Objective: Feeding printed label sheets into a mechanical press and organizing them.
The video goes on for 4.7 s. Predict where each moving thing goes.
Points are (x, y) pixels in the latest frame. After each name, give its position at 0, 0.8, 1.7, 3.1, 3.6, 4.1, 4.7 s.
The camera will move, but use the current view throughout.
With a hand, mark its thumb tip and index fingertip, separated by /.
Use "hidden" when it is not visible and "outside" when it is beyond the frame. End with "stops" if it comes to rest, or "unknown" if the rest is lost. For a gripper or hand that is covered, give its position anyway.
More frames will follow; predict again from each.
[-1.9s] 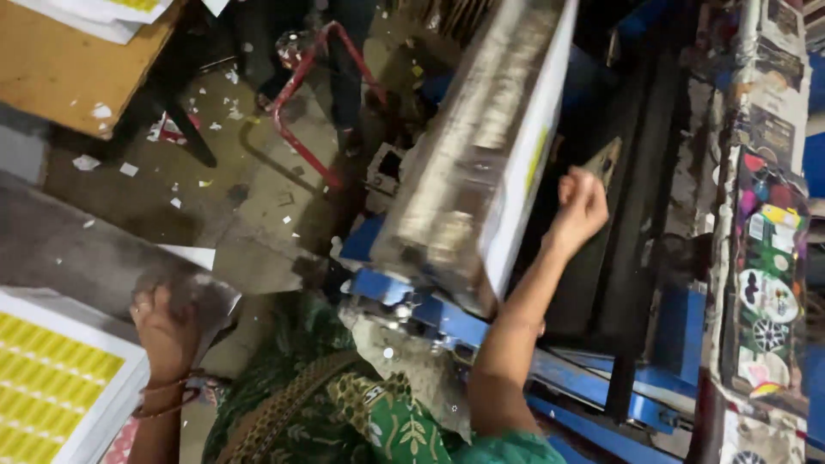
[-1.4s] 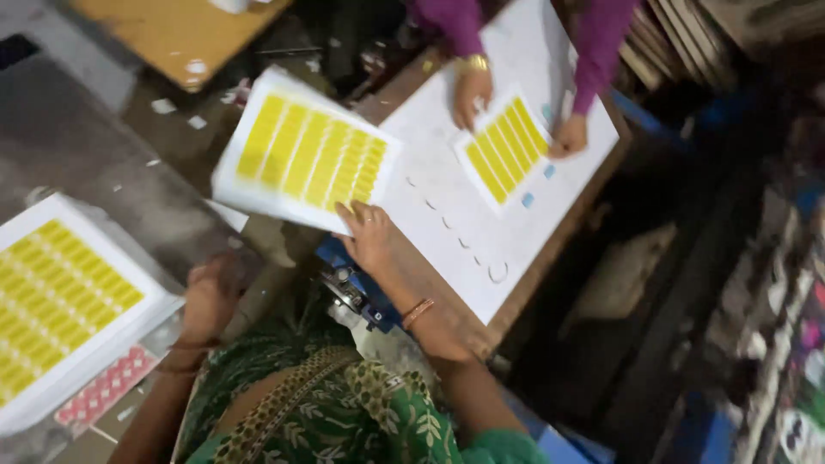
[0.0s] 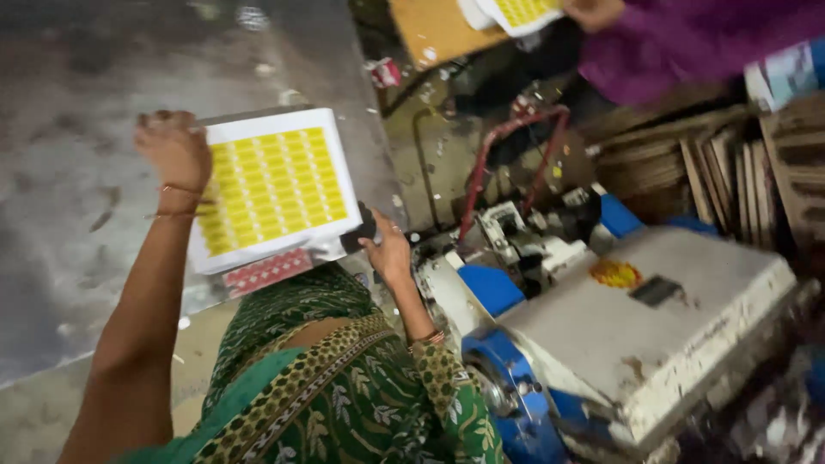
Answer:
yellow label sheet: hidden (625, 261) (254, 194) (153, 189) (153, 189) (153, 189) hidden
yellow label sheet: (526, 10) (526, 10) (526, 10) (526, 10) (462, 170) (289, 181) (249, 190)
left hand: (203, 135)/(194, 123) (363, 226)/(367, 211) (179, 143)/(174, 143) (382, 223)/(384, 203) (370, 231)/(379, 215) (209, 160)/(209, 162) (170, 148)/(169, 131)
right hand: (364, 242)/(376, 210) (593, 262)/(611, 271) (308, 240)/(306, 213) (689, 373)/(670, 363) (441, 235)/(453, 209) (293, 240)/(288, 214) (323, 233)/(344, 195)

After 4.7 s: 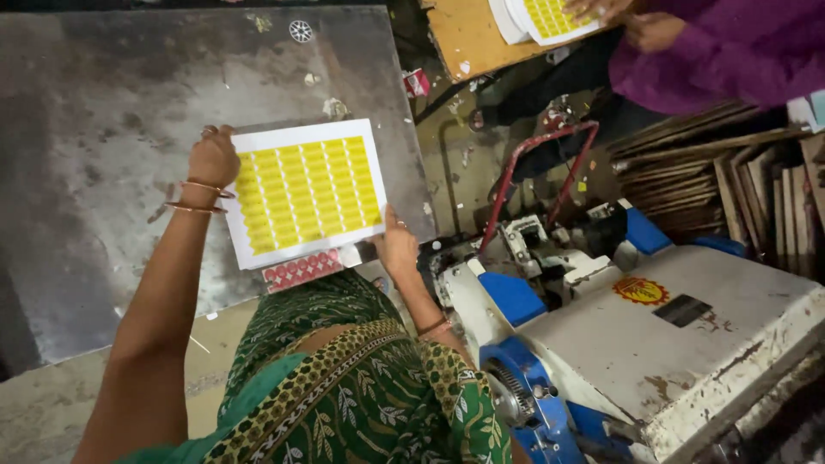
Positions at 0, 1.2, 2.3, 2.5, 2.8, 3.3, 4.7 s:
yellow label sheet: (307, 193) (331, 220) hidden hidden hidden hidden hidden
yellow label sheet: hidden (623, 271) (295, 195) (304, 196) (299, 212) (299, 212) hidden
yellow label sheet: (557, 13) (557, 13) (557, 13) (557, 13) (557, 13) (557, 13) (306, 183)
left hand: (229, 146)/(230, 130) (398, 243)/(403, 224) (210, 148)/(197, 126) (226, 144)/(228, 136) (230, 150)/(223, 135) (397, 237)/(405, 219) (216, 143)/(190, 115)
right hand: (369, 239)/(392, 204) (567, 260)/(605, 266) (359, 248)/(376, 202) (371, 241)/(386, 205) (389, 264)/(407, 231) (744, 421)/(713, 407) (365, 247)/(377, 198)

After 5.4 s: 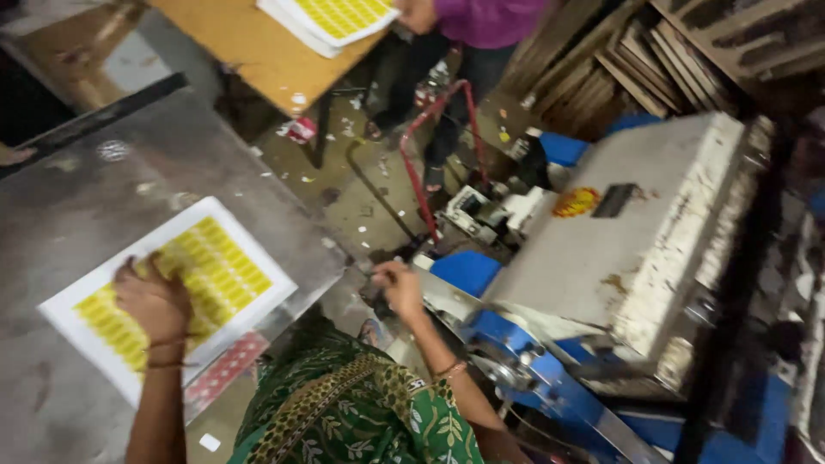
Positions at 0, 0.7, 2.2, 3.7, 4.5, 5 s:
yellow label sheet: hidden (555, 198) (176, 277) (152, 312) (152, 312) hidden
yellow label sheet: (343, 13) (343, 13) hidden (448, 165) (304, 185) (151, 309)
left hand: (176, 274)/(155, 263) (302, 298)/(297, 275) (93, 264)/(86, 258) (298, 283)/(294, 265) (226, 273)/(236, 233) (116, 278)/(111, 271)
right hand: (381, 276)/(380, 266) (486, 217)/(518, 203) (290, 286)/(293, 247) (398, 218)/(424, 187) (246, 289)/(257, 244) (434, 267)/(433, 285)

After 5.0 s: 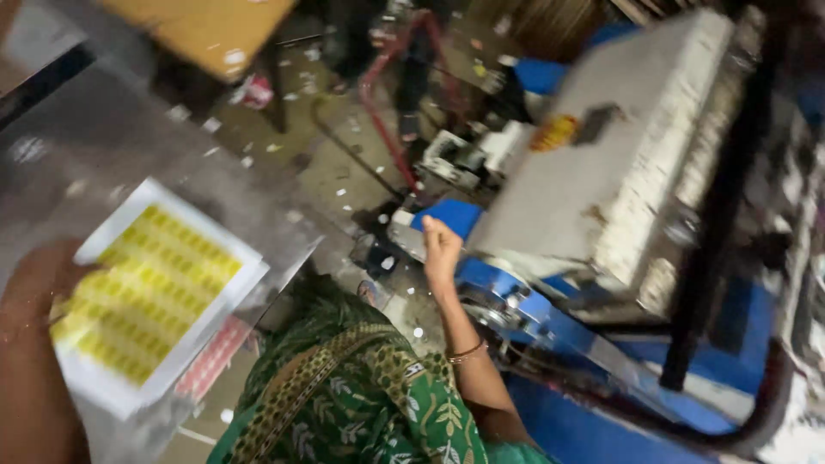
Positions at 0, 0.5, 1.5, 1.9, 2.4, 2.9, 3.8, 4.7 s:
yellow label sheet: (152, 296) (176, 284) hidden hidden hidden hidden hidden hidden
yellow label sheet: outside outside (139, 280) (156, 280) (145, 304) (145, 304) (145, 304) hidden
yellow label sheet: hidden hidden hidden hidden hidden (581, 160) (179, 244) (150, 290)
left hand: (109, 269)/(102, 263) (167, 250)/(152, 242) (96, 290)/(86, 291) (85, 270)/(69, 261) (84, 282)/(58, 269) (225, 262)/(214, 250) (130, 280)/(135, 288) (72, 282)/(54, 275)
right hand: (428, 220)/(429, 239) (616, 174)/(611, 169) (227, 304)/(207, 279) (270, 276)/(249, 227) (314, 269)/(308, 247) (638, 168)/(628, 164) (215, 315)/(188, 290) (281, 276)/(272, 237)

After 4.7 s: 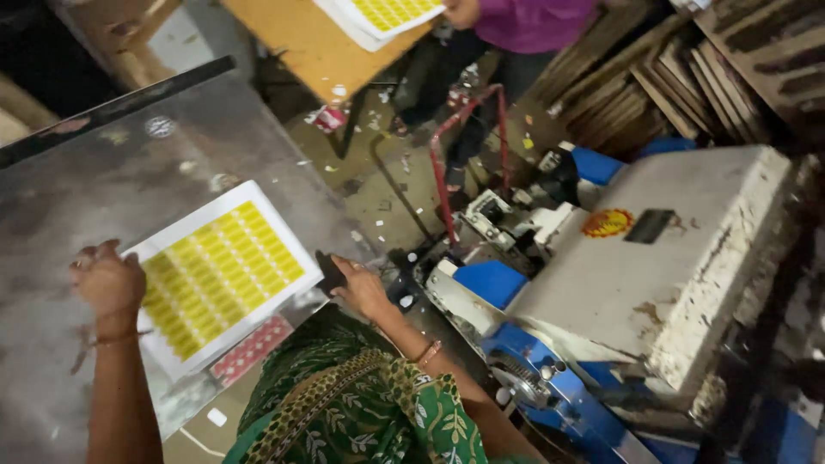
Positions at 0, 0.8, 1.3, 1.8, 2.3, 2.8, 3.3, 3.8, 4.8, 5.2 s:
yellow label sheet: hidden (620, 210) (345, 192) (147, 281) (178, 279) (78, 320) (78, 320) (78, 320) hidden hidden
yellow label sheet: (393, 10) (393, 10) (393, 10) hidden hidden hidden (551, 223) (319, 192) (204, 282) (144, 304)
left hand: (142, 259)/(129, 249) (352, 269)/(355, 246) (356, 273)/(327, 238) (125, 270)/(104, 268) (132, 251)/(127, 243) (310, 285)/(302, 265) (317, 287)/(312, 266) (343, 271)/(316, 240) (114, 260)/(111, 258) (248, 275)/(234, 252)
right hand: (334, 292)/(335, 254) (566, 219)/(593, 225) (339, 255)/(335, 240) (260, 299)/(245, 272) (303, 285)/(304, 241) (507, 275)/(497, 271) (486, 220)/(513, 202) (334, 247)/(331, 240) (284, 301)/(290, 263) (403, 288)/(402, 285)

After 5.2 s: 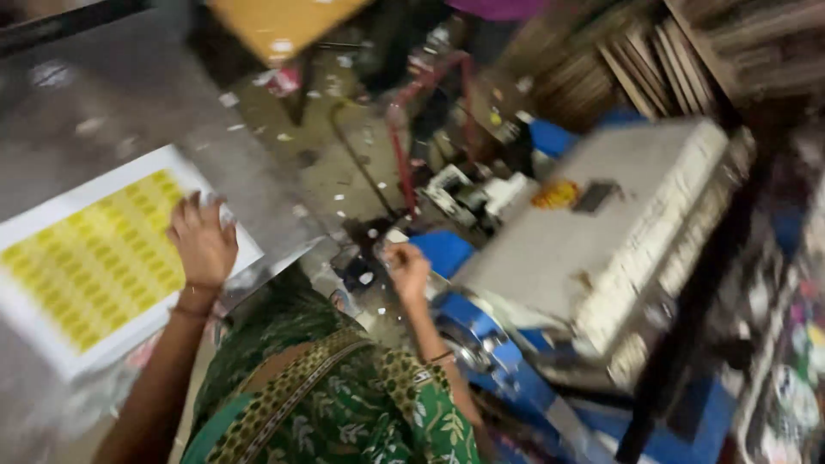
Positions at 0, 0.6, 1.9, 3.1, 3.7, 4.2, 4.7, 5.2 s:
yellow label sheet: hidden (572, 188) (170, 232) (160, 260) stops
yellow label sheet: outside outside hidden (572, 186) (594, 149) (663, 247) (408, 194) (139, 234)
left hand: (234, 225)/(220, 199) (312, 238)/(315, 217) (83, 208)/(80, 195) (313, 258)/(311, 235) (295, 240)/(293, 221) (237, 248)/(233, 236) (361, 275)/(370, 227) (79, 252)/(80, 251)
right hand: (393, 251)/(392, 247) (515, 196)/(542, 201) (272, 260)/(279, 212) (496, 197)/(527, 194) (471, 206)/(465, 207) (637, 256)/(664, 250) (425, 218)/(424, 211) (222, 265)/(221, 226)

